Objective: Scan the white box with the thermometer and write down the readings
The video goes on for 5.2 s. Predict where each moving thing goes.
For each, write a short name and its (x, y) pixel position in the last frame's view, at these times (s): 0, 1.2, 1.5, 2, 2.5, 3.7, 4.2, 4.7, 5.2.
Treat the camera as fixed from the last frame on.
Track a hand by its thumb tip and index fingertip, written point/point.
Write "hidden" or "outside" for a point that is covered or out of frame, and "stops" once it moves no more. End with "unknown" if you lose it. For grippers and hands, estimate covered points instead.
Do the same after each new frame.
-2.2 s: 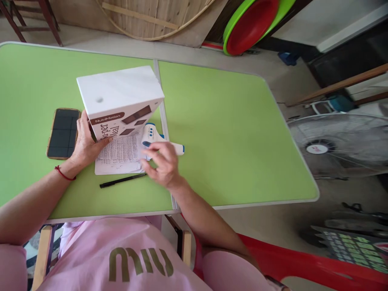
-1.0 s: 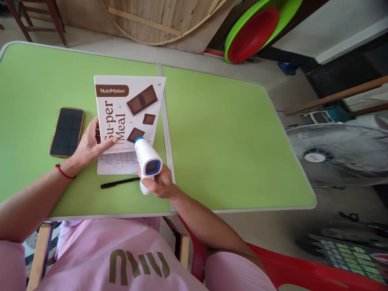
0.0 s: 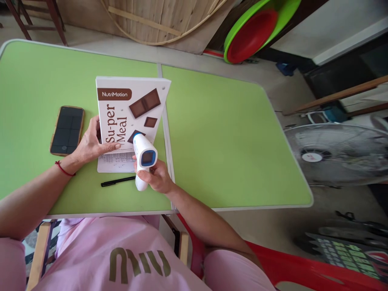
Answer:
white NutriMotion box: (131, 113) (129, 112) (130, 113) (130, 112) (129, 112) (130, 106) (128, 103) (116, 96) (115, 95)
white and blue infrared thermometer: (144, 158) (144, 156) (144, 156) (143, 157) (143, 157) (143, 155) (159, 137) (160, 139) (162, 141)
black pen: (120, 180) (120, 180) (120, 180) (120, 180) (120, 180) (120, 180) (120, 180) (120, 180) (126, 173)
left hand: (121, 148)/(107, 120) (120, 146)/(109, 120) (120, 146)/(109, 120) (120, 146)/(109, 119) (120, 146)/(109, 119) (118, 140)/(105, 116) (114, 135)/(97, 110) (109, 130)/(96, 110) (109, 139)/(98, 123)
right hand: (136, 173)/(139, 171) (136, 173)/(133, 167) (136, 173)/(138, 171) (136, 173)/(136, 170) (136, 173)/(136, 170) (137, 171)/(140, 166) (154, 147)/(162, 134) (155, 147)/(161, 137) (135, 176)/(136, 175)

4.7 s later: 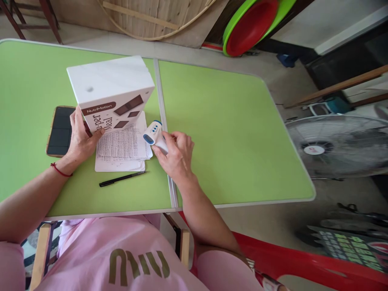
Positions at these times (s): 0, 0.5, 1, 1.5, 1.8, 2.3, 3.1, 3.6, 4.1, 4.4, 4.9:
black pen: (122, 179) (123, 174) (166, 159) (163, 164) (162, 164) (162, 165) (164, 164) (164, 163) (163, 163) (166, 162) (167, 161)
left hand: (106, 130)/(92, 109) (105, 139)/(93, 124) (124, 167)/(131, 157) stops
right hand: (153, 145)/(159, 135) (133, 176)/(135, 174) (143, 158)/(145, 157) (141, 157)/(146, 161) (139, 157)/(145, 161) (140, 158)/(146, 161) (142, 157)/(148, 160) (142, 157)/(148, 160) (143, 157)/(148, 160) (146, 156)/(150, 160) (146, 156)/(150, 160)

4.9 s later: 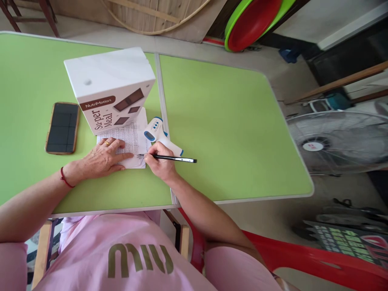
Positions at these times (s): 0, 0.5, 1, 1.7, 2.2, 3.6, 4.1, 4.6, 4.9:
white NutriMotion box: (110, 89) (110, 89) (110, 89) (110, 89) (110, 89) (110, 123) (104, 116) (118, 112) (115, 96)
white and blue infrared thermometer: (161, 136) (161, 136) (161, 136) (167, 131) stops
black pen: (169, 158) (166, 158) (166, 158) (161, 156) (156, 159) (157, 157) (153, 157) (141, 157) (139, 159)
stack of written paper sheets: (126, 141) (126, 141) (126, 141) (126, 141) (124, 144) (131, 172) (119, 177) stops
left hand: (125, 166)/(131, 156) (125, 166)/(132, 155) (124, 166)/(132, 155) (119, 153)/(120, 145) (108, 143)/(117, 142) (125, 181)/(122, 184) (116, 146)/(87, 92) (111, 144)/(107, 126) (113, 130)/(101, 112)
right hand: (146, 153)/(151, 157) (144, 154)/(149, 156) (144, 154)/(149, 156) (147, 146)/(148, 135) (141, 149)/(143, 137) (145, 146)/(144, 137) (140, 152)/(141, 139) (136, 156)/(141, 138) (134, 156)/(133, 145)

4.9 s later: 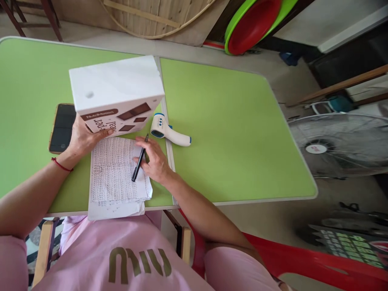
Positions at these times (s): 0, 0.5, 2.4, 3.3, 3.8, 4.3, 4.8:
white NutriMotion box: (118, 97) (126, 100) (138, 123) (119, 100) (106, 86) (118, 93) (117, 92)
white and blue infrared thermometer: (169, 132) (169, 132) (145, 169) (147, 169) (161, 133) (168, 131) (168, 131)
black pen: (140, 159) (124, 164) (124, 164) (124, 164) (124, 164) (121, 155) (183, 123)
left hand: (115, 130)/(103, 113) (115, 130)/(101, 105) (119, 154)/(116, 128) unknown
right hand: (135, 156)/(135, 146) (145, 158)/(140, 148) (134, 190)/(139, 184) (136, 188)/(141, 182) (161, 141)/(165, 131) (142, 153)/(140, 145) (155, 145)/(156, 145)

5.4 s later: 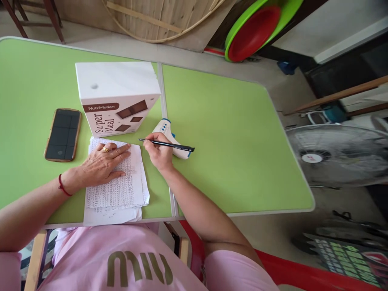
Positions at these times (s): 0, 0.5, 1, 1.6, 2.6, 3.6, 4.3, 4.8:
black pen: (168, 145) (163, 149) (162, 150) (163, 150) (167, 149) stops

